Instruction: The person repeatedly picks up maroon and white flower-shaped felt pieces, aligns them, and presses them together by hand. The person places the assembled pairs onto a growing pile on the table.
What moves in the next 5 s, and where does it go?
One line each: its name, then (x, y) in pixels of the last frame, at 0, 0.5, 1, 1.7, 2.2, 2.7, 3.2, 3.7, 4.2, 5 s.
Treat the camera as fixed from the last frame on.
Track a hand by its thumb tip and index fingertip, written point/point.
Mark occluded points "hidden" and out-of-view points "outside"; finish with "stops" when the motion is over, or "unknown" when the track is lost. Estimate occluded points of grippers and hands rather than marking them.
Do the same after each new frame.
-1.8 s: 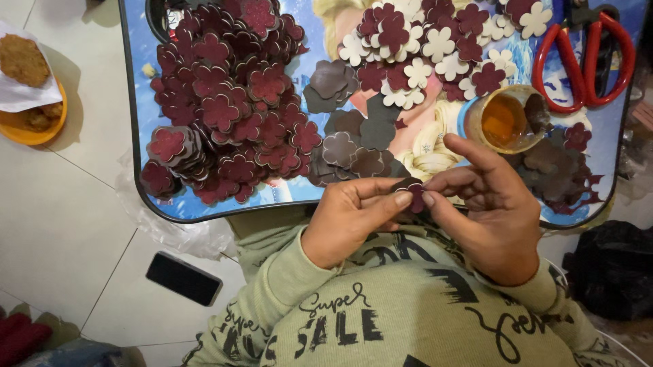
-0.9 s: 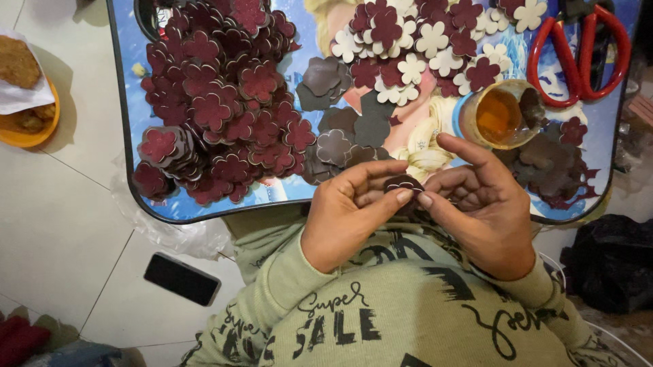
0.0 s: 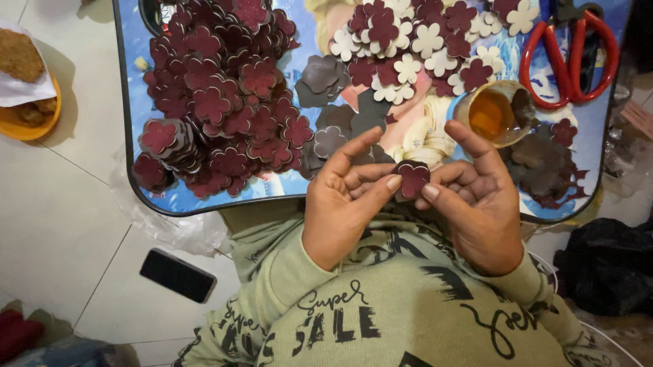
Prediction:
maroon flower cutout with white back: (412, 180) (416, 183) (417, 187) (410, 205) (407, 206) (416, 200) (415, 196) (417, 200) (416, 201) (412, 197)
dark brown flower cutout: (411, 174) (415, 176) (416, 182) (409, 198) (407, 201) (416, 193) (416, 191) (418, 194) (416, 195) (412, 192)
left hand: (392, 183)/(378, 135) (395, 192)/(381, 140) (401, 197)/(387, 144) (393, 208)/(386, 154) (391, 203)/(385, 153) (401, 210)/(387, 150) (405, 210)/(392, 150) (398, 203)/(391, 154) (394, 201)/(391, 155) (396, 200)/(384, 152)
right hand: (433, 189)/(454, 129) (439, 194)/(467, 128) (440, 197)/(468, 129) (429, 208)/(484, 147) (430, 219)/(487, 144) (431, 205)/(470, 138) (433, 198)/(464, 139) (435, 198)/(467, 139) (432, 195)/(463, 137) (456, 191)/(479, 135)

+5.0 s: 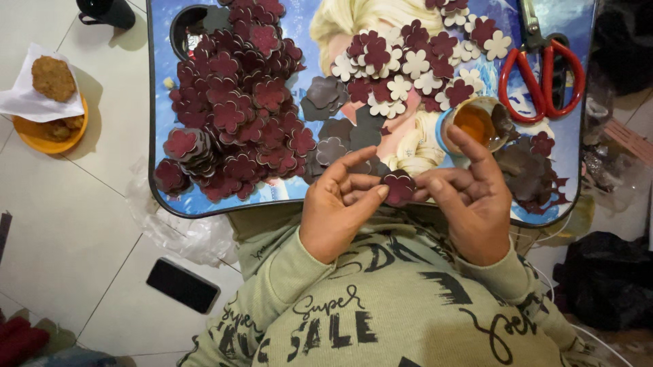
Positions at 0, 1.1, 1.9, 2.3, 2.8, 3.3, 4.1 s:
maroon flower cutout with white back: (398, 189) (401, 188) (398, 195) (398, 198) (400, 197) (393, 204) (399, 198)
dark brown flower cutout: (398, 185) (401, 185) (396, 191) (397, 193) (399, 192) (394, 199) (397, 194)
left hand: (383, 191)/(372, 151) (370, 179)/(375, 154) (388, 193)/(379, 155) (387, 192)/(381, 154) (395, 201)/(390, 160) (384, 190)/(379, 155) (387, 196)/(377, 155)
right hand: (435, 181)/(454, 134) (420, 190)/(439, 138) (424, 190)/(439, 140) (421, 195)/(439, 139) (413, 202)/(439, 138) (400, 215)/(425, 143) (406, 209)/(424, 141)

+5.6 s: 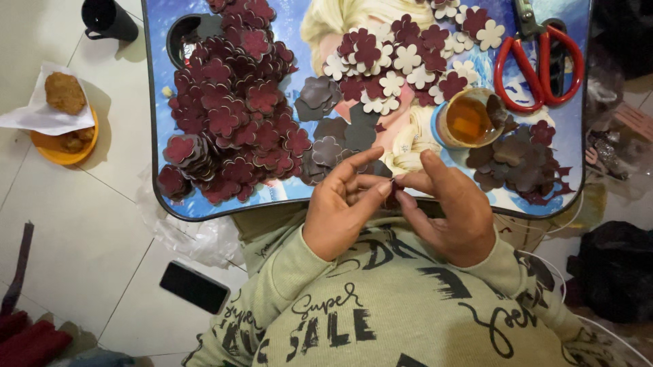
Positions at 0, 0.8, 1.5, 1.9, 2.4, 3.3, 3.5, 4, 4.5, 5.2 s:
maroon flower cutout with white back: (394, 192) (522, 170) (594, 159) (417, 192) (334, 186) (335, 174) (334, 169) (343, 166) (363, 172) (348, 156)
dark brown flower cutout: (390, 191) (415, 182) (391, 176) (375, 173) hidden hidden hidden hidden hidden hidden
gray-brown flower cutout: hidden hidden hidden (349, 157) (349, 157) (349, 157) (346, 154) (344, 162) (364, 167) hidden
left hand: (383, 189)/(379, 152) (404, 172)/(396, 136) (457, 181)/(484, 159) (319, 167)/(316, 145) (311, 171)/(311, 151) (305, 158)/(310, 141) (309, 136)/(302, 125) (298, 129)/(281, 101) (336, 144)/(334, 119) (316, 151)/(322, 128)
right hand: (401, 192)/(431, 148) (543, 185)/(639, 186) (599, 170)/(621, 168) (432, 199)/(481, 127) (350, 191)/(339, 118) (349, 182)/(345, 104) (349, 178)/(343, 97) (360, 172)/(363, 90) (380, 179)/(395, 94) (363, 169)/(369, 90)

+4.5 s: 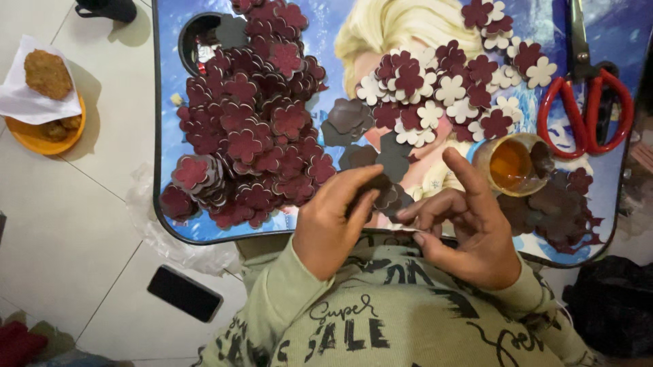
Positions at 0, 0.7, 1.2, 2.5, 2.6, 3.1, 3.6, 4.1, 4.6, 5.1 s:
maroon flower cutout with white back: (405, 229) (386, 207) (385, 205) (397, 230) (396, 229) (394, 233) (392, 231) (391, 224) stops
dark brown flower cutout: hidden (368, 172) (362, 172) (392, 223) (391, 222) (390, 227) (389, 226) (389, 220) stops
left hand: (375, 194)/(375, 168) (352, 200)/(361, 177) (359, 161)/(352, 156) (365, 214)/(370, 173) (363, 214)/(368, 173) (365, 214)/(369, 172) (369, 216)/(366, 173) (380, 226)/(356, 166) (383, 229)/(359, 168) (385, 228)/(348, 162)
right hand: (421, 236)/(450, 150) (398, 217)/(416, 137) (395, 212)/(411, 125) (418, 229)/(441, 151) (418, 228)/(441, 150) (414, 232)/(433, 151) (408, 229)/(431, 150) (422, 215)/(448, 145) (408, 228)/(429, 154) (408, 230)/(428, 155)

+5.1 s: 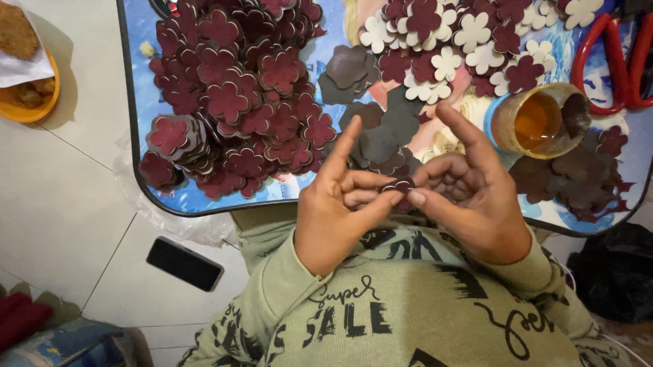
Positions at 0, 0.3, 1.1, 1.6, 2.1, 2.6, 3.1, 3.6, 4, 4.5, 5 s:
maroon flower cutout with white back: (400, 193) (406, 189) (404, 189) (406, 205) (132, 151) (158, 165) stops
dark brown flower cutout: (399, 187) (404, 186) (403, 185) (397, 208) (87, 165) (119, 165) hidden hidden hidden hidden hidden
left hand: (392, 197)/(350, 121) (398, 208)/(346, 115) (389, 197)/(347, 121) (381, 222)/(351, 128) (77, 157)/outside (100, 155)/(47, 131) (172, 175)/(139, 144) (263, 138)/(246, 106) (401, 65)/(402, 26) (421, 13)/outside (437, 13)/outside
right hand: (418, 199)/(445, 112) (418, 184)/(445, 109) (410, 203)/(435, 116) (400, 224)/(436, 136) (420, 170)/(503, 88) (411, 149)/(476, 69) (435, 156)/(514, 78) (558, 152)/(604, 133) (506, 151)/(552, 113) (524, 164)/(574, 132) (514, 187)/(554, 168)

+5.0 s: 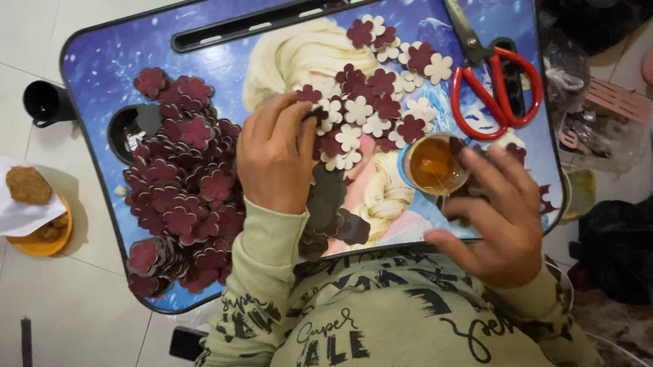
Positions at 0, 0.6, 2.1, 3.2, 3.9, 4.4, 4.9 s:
maroon flower cutout with white back: (316, 115) (346, 204) (348, 242) (366, 258) (343, 252) (340, 235) (338, 233)
dark brown flower cutout: hidden hidden hidden (313, 225) (325, 240) (324, 235) (323, 233)
left hand: (312, 120)/(304, 105) (328, 216)/(328, 193) (315, 249)/(296, 190) (312, 236)/(305, 219) (306, 241)/(318, 240) (304, 238)/(318, 235) (301, 237)/(317, 235)
right hand: (423, 235)/(452, 209) (403, 246)/(389, 227) (371, 230)/(373, 214) (379, 262)/(372, 228) (352, 251)/(343, 201) (348, 233)/(345, 184) (345, 232)/(343, 181)

